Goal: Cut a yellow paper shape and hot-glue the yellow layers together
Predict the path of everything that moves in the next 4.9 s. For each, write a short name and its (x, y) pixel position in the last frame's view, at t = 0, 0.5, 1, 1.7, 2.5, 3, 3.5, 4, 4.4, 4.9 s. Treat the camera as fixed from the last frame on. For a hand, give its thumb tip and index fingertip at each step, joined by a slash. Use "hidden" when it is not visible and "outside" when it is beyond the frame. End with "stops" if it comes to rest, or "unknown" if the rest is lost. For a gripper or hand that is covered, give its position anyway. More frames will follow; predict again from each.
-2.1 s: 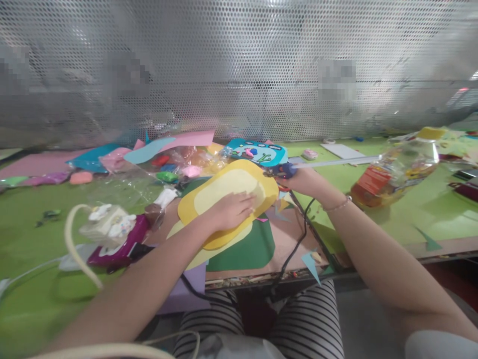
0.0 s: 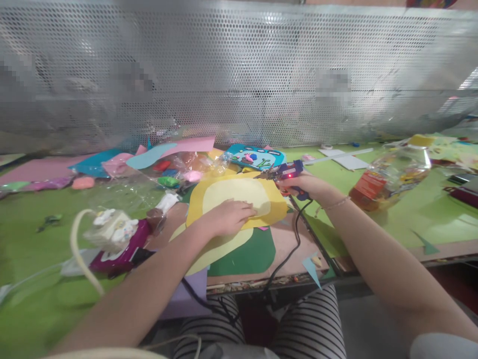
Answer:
blue hot glue gun: (288, 172) (286, 175) (288, 174) (285, 180) (277, 196) (275, 197) (274, 198) (282, 187) (288, 178) (290, 172)
right hand: (277, 184)/(288, 189) (281, 189)/(283, 194) (282, 189)/(284, 194) (282, 195)/(286, 201) (279, 212)/(281, 210) unknown

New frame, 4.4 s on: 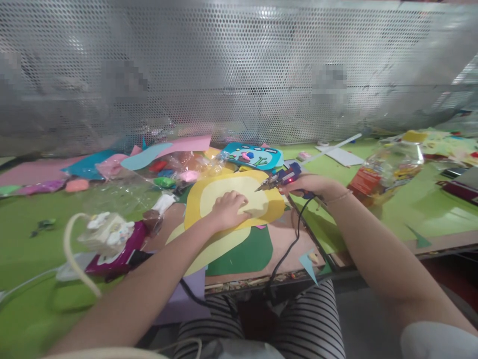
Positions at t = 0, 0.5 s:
left hand: (251, 215)/(247, 206) (251, 211)/(244, 193)

